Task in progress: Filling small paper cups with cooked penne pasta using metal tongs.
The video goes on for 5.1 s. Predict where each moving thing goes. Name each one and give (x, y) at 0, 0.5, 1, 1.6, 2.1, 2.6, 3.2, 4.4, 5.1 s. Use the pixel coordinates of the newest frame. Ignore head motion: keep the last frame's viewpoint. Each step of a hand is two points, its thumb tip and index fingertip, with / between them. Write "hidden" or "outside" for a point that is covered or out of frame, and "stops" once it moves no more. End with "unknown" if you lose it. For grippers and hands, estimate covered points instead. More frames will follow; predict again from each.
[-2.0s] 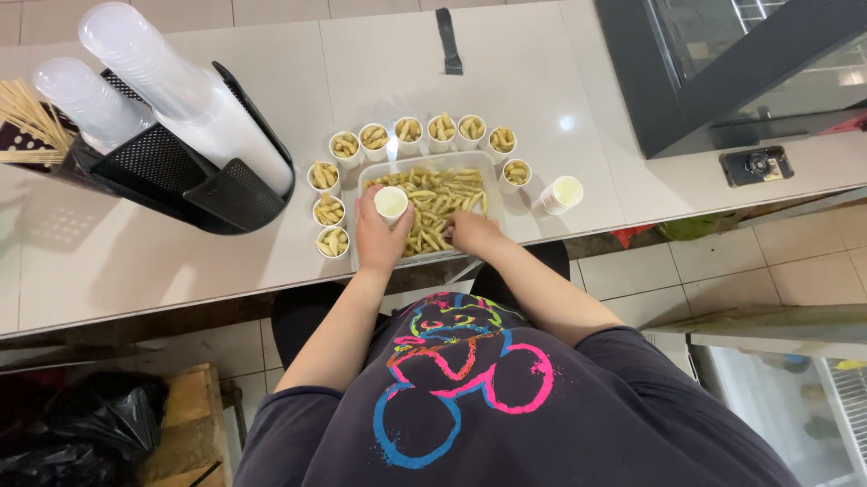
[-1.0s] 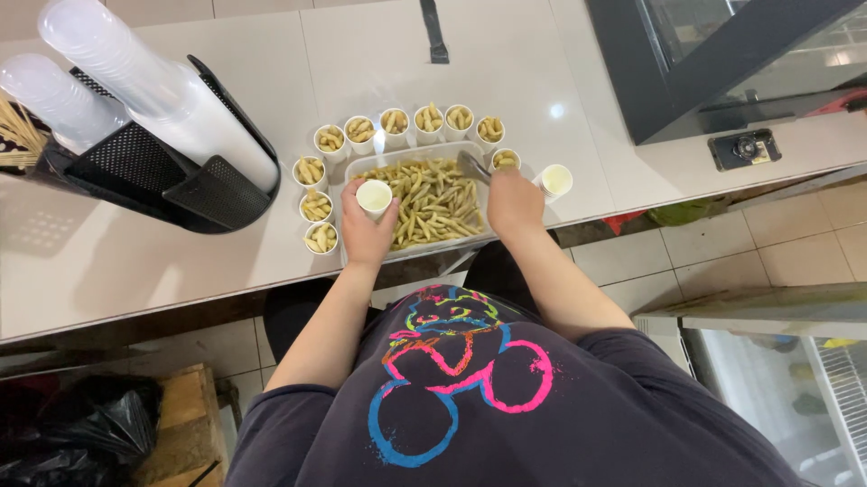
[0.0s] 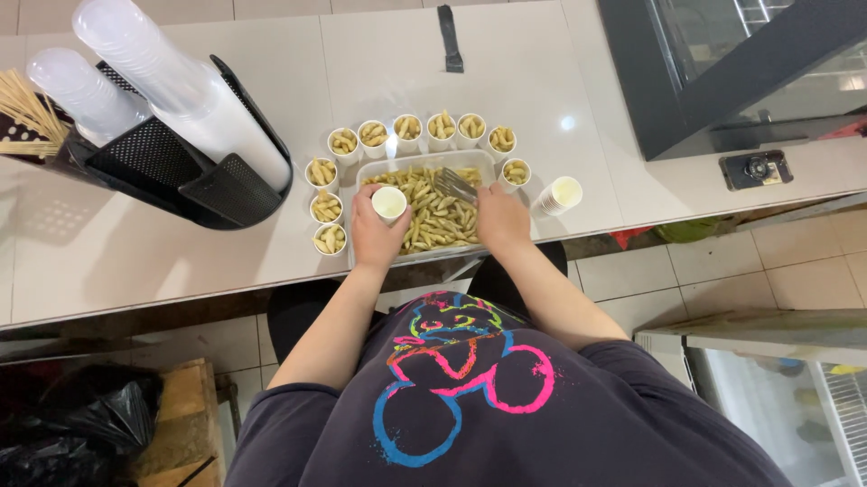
metal tongs: (459, 187) (471, 190) (475, 185) (454, 186) (463, 179) (455, 189) (436, 183) (477, 201) (461, 220)
right hand: (483, 207)/(481, 197) (495, 204)/(492, 200) (499, 200)/(493, 194) (477, 206)/(474, 192) (485, 197)/(482, 182) (475, 209)/(476, 202) (463, 203)/(456, 187) (504, 205)/(502, 207) (481, 219)/(476, 221)

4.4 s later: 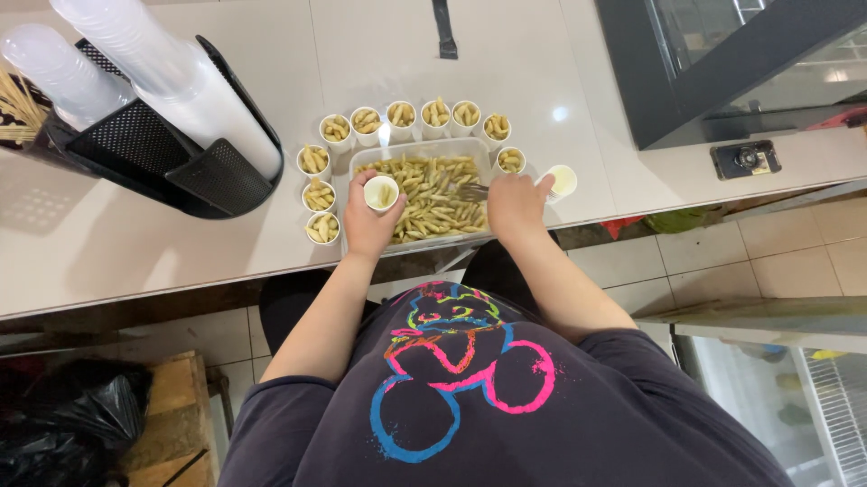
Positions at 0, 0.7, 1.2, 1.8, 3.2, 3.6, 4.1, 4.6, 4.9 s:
metal tongs: (475, 191) (458, 210) (448, 216) (439, 213) (465, 187) (456, 172) (479, 186) (468, 208) (461, 219)
right hand: (502, 195)/(500, 197) (479, 209)/(474, 212) (462, 223)/(456, 224) (435, 208)/(440, 213) (492, 200)/(486, 197) (480, 184)/(480, 180) (506, 194)/(501, 194) (487, 218)/(485, 224) (480, 224)/(477, 228)

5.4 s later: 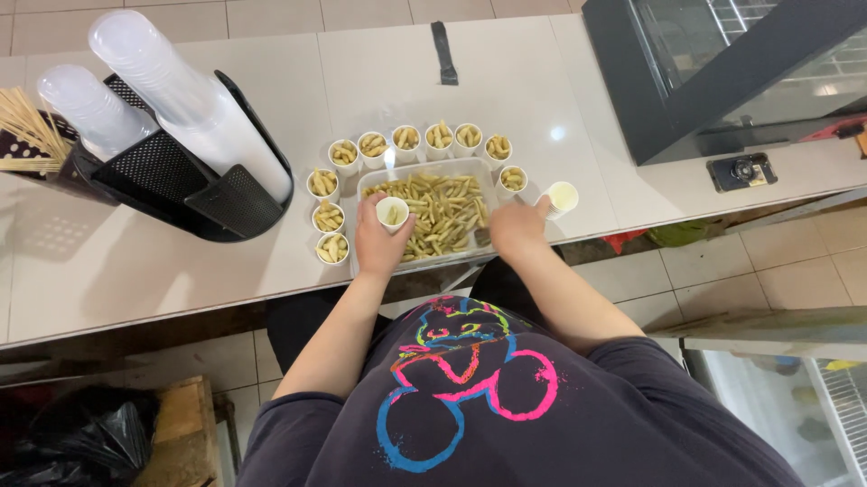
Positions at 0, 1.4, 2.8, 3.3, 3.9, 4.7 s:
metal tongs: (484, 235) (435, 235) (436, 219) (454, 216) (421, 222) (474, 190)
right hand: (509, 224)/(508, 228) (431, 228)/(435, 240) (463, 233)/(457, 225) (484, 227)/(476, 222) (441, 244)/(433, 221) (485, 212)/(492, 199)

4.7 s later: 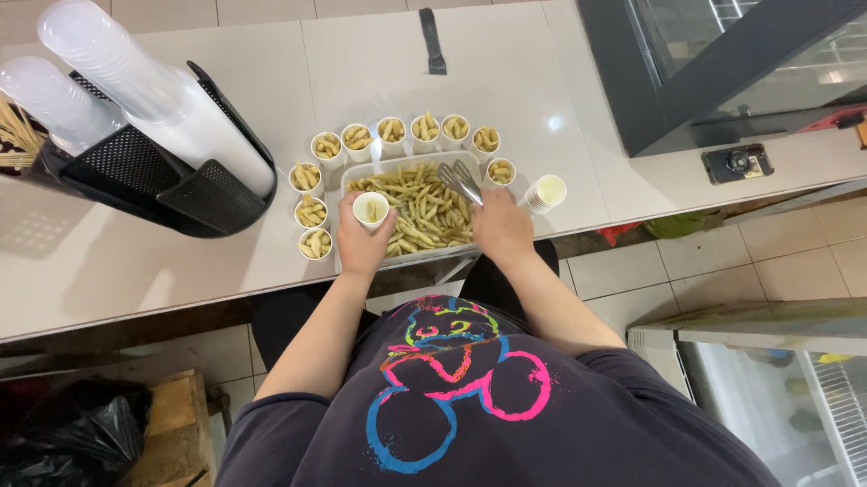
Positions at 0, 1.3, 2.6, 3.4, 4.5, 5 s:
small white paper cup: (371, 210) (384, 214) stops
metal tongs: (463, 184) (443, 209) (419, 211) (452, 208) (450, 195) (453, 197)
left hand: (394, 213)/(361, 194) (401, 220)/(373, 200) (401, 221)/(372, 199) (401, 220)/(373, 197) (406, 224)/(382, 202) (405, 222)/(381, 201)
right hand: (475, 207)/(482, 193) (455, 227)/(458, 214) (445, 225)/(435, 219) (466, 230)/(468, 225) (464, 202)/(471, 213) (468, 210)/(469, 209)

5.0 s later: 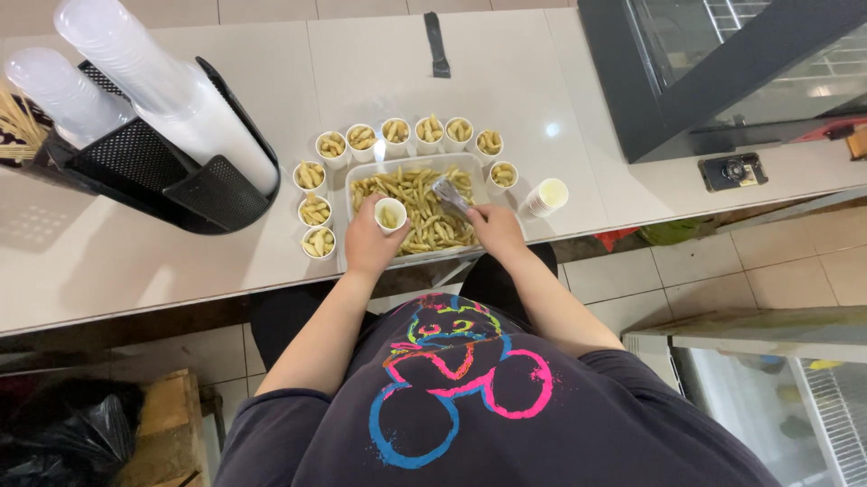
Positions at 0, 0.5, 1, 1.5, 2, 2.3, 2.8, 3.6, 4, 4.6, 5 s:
metal tongs: (455, 199) (440, 206) (417, 205) (445, 196) (453, 210) (469, 210) (425, 230) (465, 191) (432, 215) (461, 213) (454, 213)
right hand: (470, 212)/(471, 211) (459, 221)/(457, 209) (446, 224)/(440, 206) (469, 211)/(462, 197) (472, 218)/(467, 214) (501, 211)/(500, 216) (437, 241)/(422, 234) (484, 206)/(483, 205) (460, 227)/(453, 220) (489, 212)/(488, 215) (475, 212)/(466, 214)

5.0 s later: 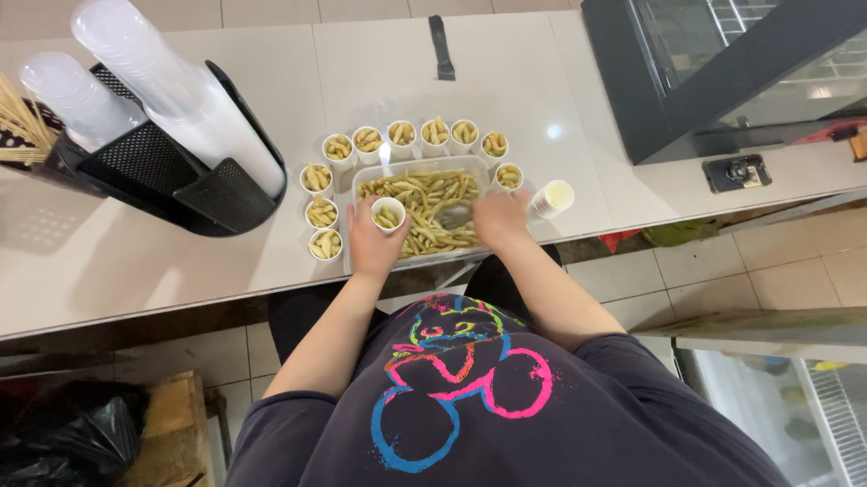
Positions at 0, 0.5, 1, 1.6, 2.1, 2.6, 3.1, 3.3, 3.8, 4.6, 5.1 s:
metal tongs: (459, 215) (450, 224) (430, 233) (448, 195) (474, 176) (448, 218) (446, 218) (437, 222) (463, 191) (438, 213) (442, 195)
right hand: (480, 214)/(472, 216) (466, 228)/(455, 225) (426, 234)/(431, 234) (464, 202)/(463, 211) (494, 200)/(495, 192) (469, 225)/(463, 219) (479, 236)/(468, 215) (463, 240)/(454, 222) (480, 214)/(485, 200) (456, 224)/(458, 217) (468, 211)/(464, 200)

